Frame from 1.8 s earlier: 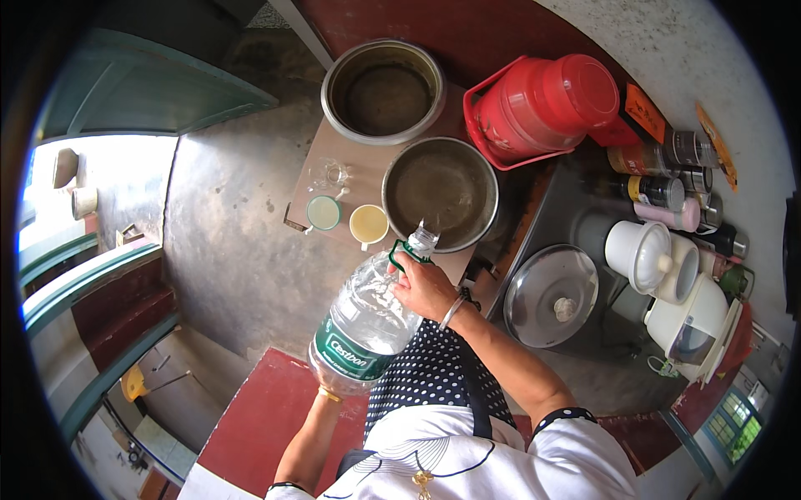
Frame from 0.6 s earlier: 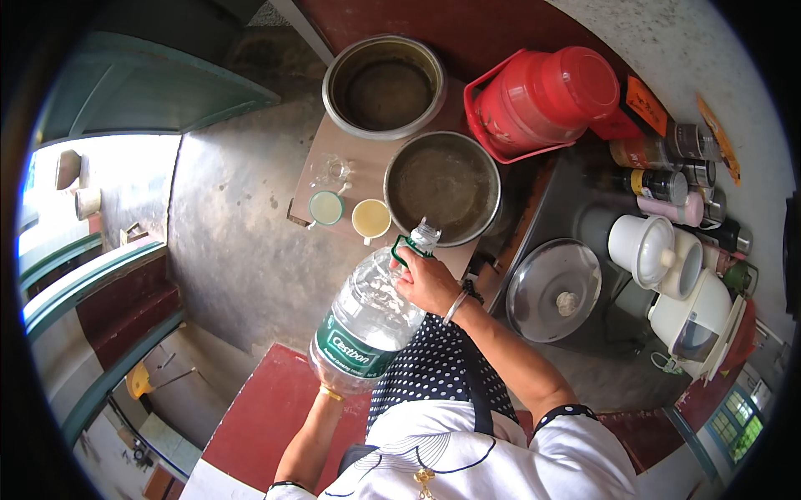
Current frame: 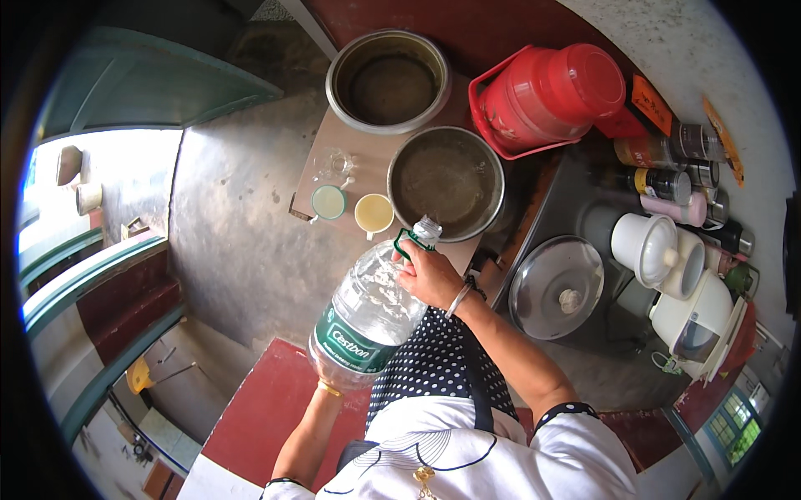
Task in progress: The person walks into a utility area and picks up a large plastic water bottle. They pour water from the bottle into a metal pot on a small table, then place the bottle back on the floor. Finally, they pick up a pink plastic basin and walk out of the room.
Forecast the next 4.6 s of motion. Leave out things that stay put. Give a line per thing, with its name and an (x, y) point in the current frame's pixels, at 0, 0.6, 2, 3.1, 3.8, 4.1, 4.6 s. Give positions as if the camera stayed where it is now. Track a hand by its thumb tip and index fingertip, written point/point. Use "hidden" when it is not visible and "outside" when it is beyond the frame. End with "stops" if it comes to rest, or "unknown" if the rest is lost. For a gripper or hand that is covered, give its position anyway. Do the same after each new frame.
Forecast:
left hand: (365, 350)/(350, 321) (352, 346)/(348, 321) (328, 340)/(344, 324) stops

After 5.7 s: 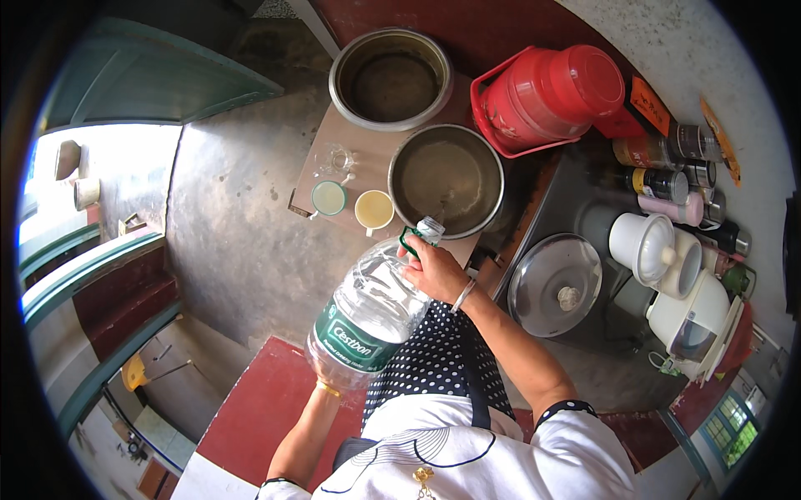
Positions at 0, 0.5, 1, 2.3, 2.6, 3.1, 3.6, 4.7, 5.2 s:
large clear water bottle with green label: (370, 309) (371, 310) (377, 390) (507, 381) (482, 367) (441, 330) (445, 324) (447, 326) (499, 378)
round metal pot lid: (556, 286) (556, 286) (556, 286) (547, 290) (492, 287) (439, 191) (446, 181) stops
left hand: (325, 328)/(342, 314) (347, 325)/(353, 302) (338, 317)/(367, 309) (539, 296)/(557, 285) (479, 295)/(502, 280) (436, 199)/(453, 186) (445, 190)/(461, 176) (456, 235)/(476, 210) (490, 404)/(496, 388)
right hand: (404, 269)/(406, 255) (398, 307)/(402, 291) outside/(396, 499) (480, 401)/(481, 392) (463, 382)/(463, 376) (423, 354)/(428, 355) (416, 351)/(421, 350) (425, 357)/(429, 356) (478, 392)/(484, 381)

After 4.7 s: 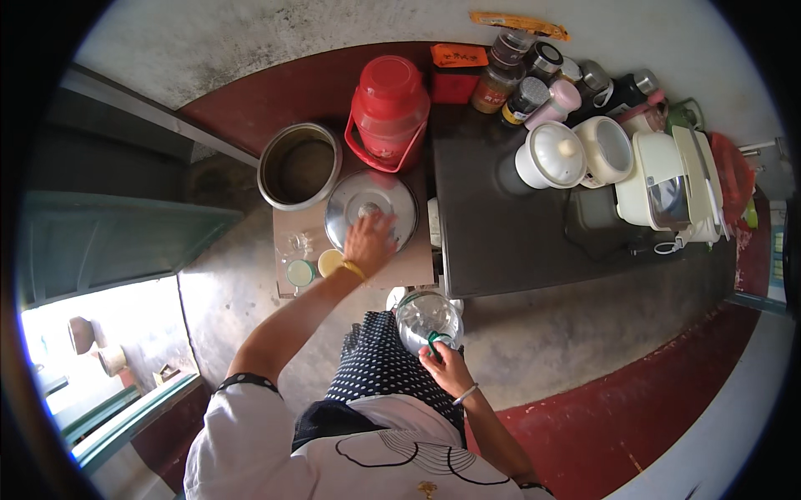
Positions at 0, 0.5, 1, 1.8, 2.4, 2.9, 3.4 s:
large clear water bottle with green label: (427, 322) (493, 342) (601, 372) (689, 343) (715, 291) (710, 272) (682, 248)
white bottle cap: hidden (711, 238) (711, 238) (711, 238) (705, 236) (714, 256) (706, 260)
left hand: (394, 249)/(396, 221) (506, 373)/(508, 357) (616, 389)/(612, 378) (700, 355)/(696, 354) (696, 238)/(700, 229) (707, 260)/(707, 250) (700, 267)/(699, 257)
right hand: (421, 356)/(425, 354) (490, 368)/(493, 357) (600, 382)/(599, 373) (699, 349)/(697, 345) (722, 295)/(719, 293) (716, 274)/(714, 272) (687, 259)/(685, 257)

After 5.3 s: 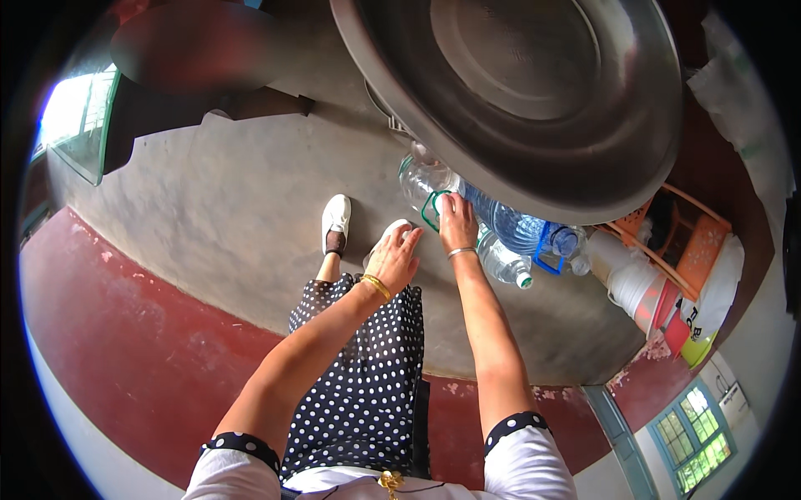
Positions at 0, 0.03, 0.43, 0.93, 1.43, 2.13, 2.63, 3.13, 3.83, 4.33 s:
left hand: (413, 260)/(420, 230) (414, 259)/(421, 229) (402, 264)/(404, 235) (413, 254)/(416, 225) (429, 241)/(434, 219) (406, 260)/(410, 230) (180, 343)/(156, 302) (58, 371)/(49, 352) unknown
right hand: (442, 213)/(446, 193) (443, 212)/(446, 192) (435, 205)/(459, 193) (438, 209)/(457, 199) (442, 207)/(457, 196) (439, 204)/(465, 184) (203, 330)/(194, 303) unknown

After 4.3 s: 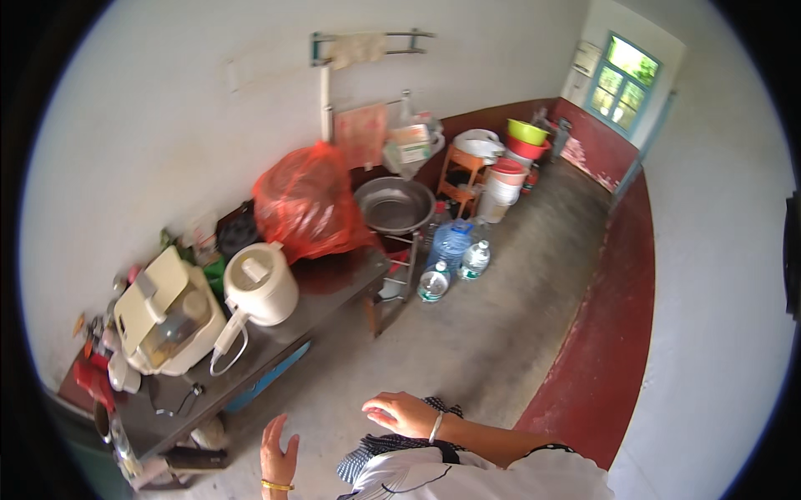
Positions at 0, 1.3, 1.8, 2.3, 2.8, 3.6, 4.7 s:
left hand: (296, 439)/(284, 418) (549, 243)/(551, 234) (575, 201)/(576, 195) (562, 170)/(559, 166) (549, 143)/(545, 140) (527, 131)/(520, 135) (521, 150)/(520, 155)
right hand: (371, 416)/(367, 410) (593, 258)/(592, 255) (597, 219)/(596, 219) (583, 168)/(582, 167) (569, 147)/(567, 147) (544, 135)/(542, 140) (559, 133)/(556, 135)

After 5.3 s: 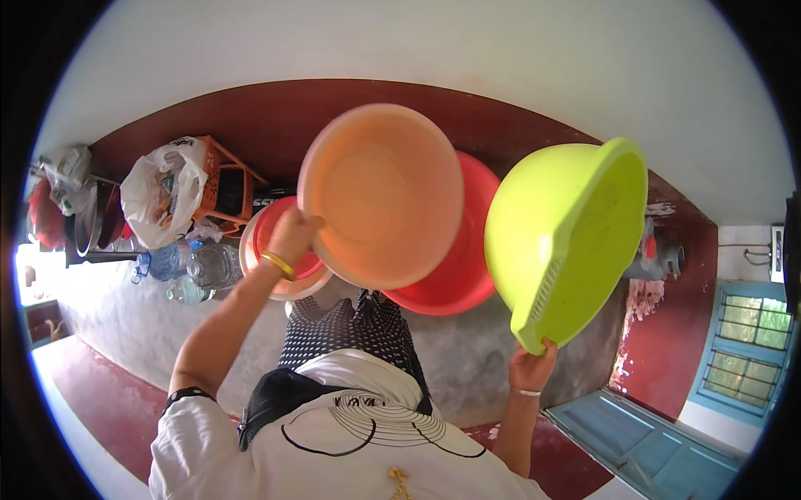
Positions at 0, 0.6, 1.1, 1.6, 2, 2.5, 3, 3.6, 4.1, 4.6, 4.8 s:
lime green plastic basin: (567, 242) (445, 230) (441, 233) (414, 259) (414, 259) hidden hidden hidden hidden hidden hidden
pink plastic basin: (380, 196) (268, 202) (241, 245) (181, 342) (148, 378) (92, 369) (72, 368) (49, 332) hidden hidden hidden
left hand: (321, 223)/(318, 219) (233, 268)/(240, 263) (220, 310)/(226, 302) (177, 393)/(181, 379) (162, 427)/(162, 418) (112, 410)/(115, 406) (89, 400)/(95, 398) (57, 361)/(59, 359) unknown
right hand: (546, 337)/(545, 323) (474, 291)/(468, 287) (480, 282)/(459, 285) (242, 346)/(244, 329) (179, 375)/(178, 362) (96, 346)/(98, 339) (68, 345)/(68, 339) (48, 319)/(50, 314) (41, 330)/(43, 328) unknown

